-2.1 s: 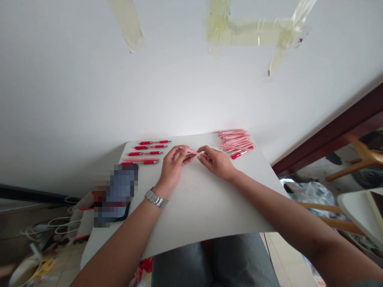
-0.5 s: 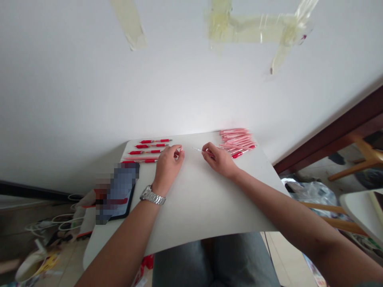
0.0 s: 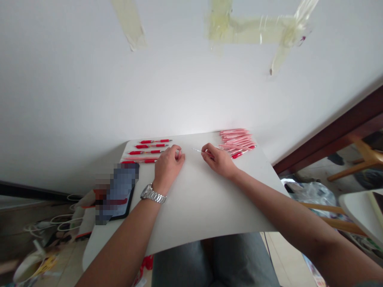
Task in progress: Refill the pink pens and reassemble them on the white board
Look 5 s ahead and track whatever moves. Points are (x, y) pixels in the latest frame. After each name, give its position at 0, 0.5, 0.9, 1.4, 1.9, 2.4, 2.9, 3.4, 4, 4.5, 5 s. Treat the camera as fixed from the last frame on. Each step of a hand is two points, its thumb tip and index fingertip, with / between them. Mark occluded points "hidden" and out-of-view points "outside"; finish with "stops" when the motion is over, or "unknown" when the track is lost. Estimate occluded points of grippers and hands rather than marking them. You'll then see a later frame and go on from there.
pink pen front barrel: (179, 155) (179, 157) (182, 158) (182, 158) (182, 158) (182, 158) (182, 158) (182, 158) (198, 157) (205, 159) (203, 159)
left hand: (183, 155)/(183, 151) (184, 154)/(182, 150) (191, 153)/(190, 148) (193, 153)/(193, 153) (179, 147)/(180, 144) (174, 153)/(175, 151) (177, 154)/(176, 155) (174, 152)/(176, 151) (195, 164)/(196, 150) (201, 166)/(204, 156) (201, 164)/(204, 156)

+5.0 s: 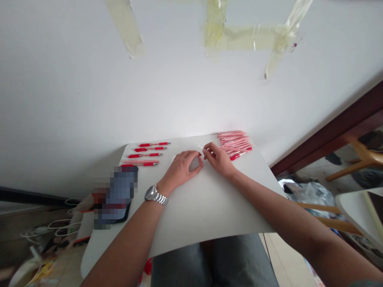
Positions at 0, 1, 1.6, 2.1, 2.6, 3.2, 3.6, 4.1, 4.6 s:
pink pen front barrel: (200, 162) (189, 162) (187, 161) (191, 160) (189, 160) stops
white pen refill: (202, 149) (202, 149) (202, 150) (202, 150) (202, 150) (202, 150) (201, 150) (194, 156) (175, 153)
pink pen upper body: (211, 155) (210, 155) (211, 155) (211, 154) (211, 154) (210, 154) (210, 155) (204, 160) (207, 156)
left hand: (199, 166)/(202, 158) (186, 167)/(191, 156) (185, 167)/(190, 155) (187, 167)/(192, 155) (188, 165)/(191, 157) (187, 165)/(191, 154) (188, 159)/(188, 150) (194, 157)/(194, 157) (168, 144)/(167, 144)
right hand: (204, 152)/(204, 153) (204, 152)/(205, 154) (204, 152)/(204, 154) (203, 152)/(204, 154) (203, 153)/(204, 154) (203, 152)/(204, 154) (203, 153)/(204, 155) (199, 160)/(198, 159) (202, 156)/(201, 154)

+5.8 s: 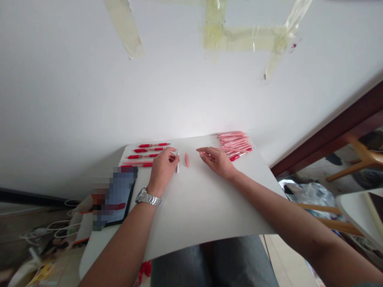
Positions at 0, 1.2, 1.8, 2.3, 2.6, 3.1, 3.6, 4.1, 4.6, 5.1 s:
left hand: (178, 156)/(178, 152) (194, 161)/(196, 160) (190, 157)/(191, 156) (183, 154)/(184, 153) (179, 155)/(181, 155) (179, 156)/(181, 155) (180, 156)/(182, 155) (189, 160)/(191, 157) (196, 163)/(195, 160) (193, 163)/(195, 162)
right hand: (201, 156)/(197, 151) (199, 163)/(198, 160) (201, 156)/(200, 154) (204, 154)/(201, 154) stops

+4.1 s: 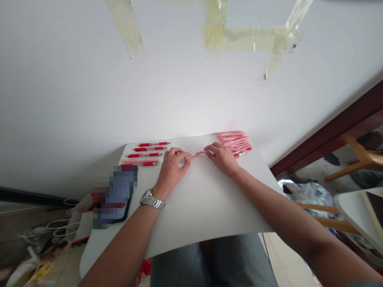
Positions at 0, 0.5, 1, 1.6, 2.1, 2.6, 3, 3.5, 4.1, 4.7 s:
left hand: (189, 159)/(191, 156) (196, 162)/(195, 159) (193, 162)/(195, 161) (190, 161)/(192, 157) (191, 161)/(192, 158) (191, 162)/(194, 159) (183, 155)/(185, 154) (171, 151)/(174, 150) stops
right hand: (207, 152)/(204, 151) (206, 153)/(204, 152) (207, 153)/(204, 152) (205, 154)/(201, 153) (206, 154)/(201, 152) (207, 151)/(206, 151) (208, 151)/(208, 151) (206, 152)/(210, 154) (206, 154)/(208, 154) (198, 165)/(204, 169)

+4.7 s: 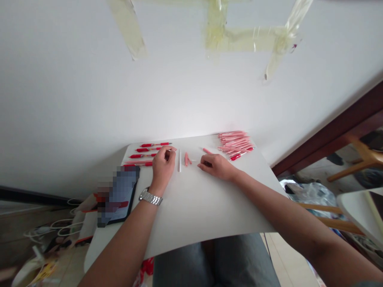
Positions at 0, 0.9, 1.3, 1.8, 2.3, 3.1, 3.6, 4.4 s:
left hand: (174, 151)/(176, 152) (177, 152)/(179, 153) (176, 153)/(179, 153) (175, 153)/(178, 153) (179, 153)/(181, 153) (193, 162)/(194, 162) (189, 155)/(190, 156) (189, 155)/(190, 154)
right hand: (199, 165)/(205, 169) (201, 164)/(206, 167) (209, 150)/(212, 149) (210, 152)/(212, 153) (210, 151)/(211, 150) (207, 152)/(206, 151) (205, 155)/(204, 155) (203, 157)/(202, 157)

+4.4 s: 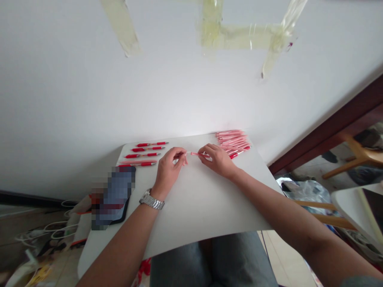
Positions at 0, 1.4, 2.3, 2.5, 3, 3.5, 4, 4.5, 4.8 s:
small pink pen plunger: (186, 162) (186, 162) (186, 162) (186, 162) (188, 162) (188, 163) (189, 162) (191, 164) (194, 166)
left hand: (186, 155)/(187, 153) (187, 156)/(188, 154) (184, 157)/(184, 154) (185, 159)/(185, 156) (186, 161)/(187, 159) (185, 163)/(189, 158) (183, 163)/(189, 161) (187, 164)/(192, 164) (190, 166)/(195, 166)

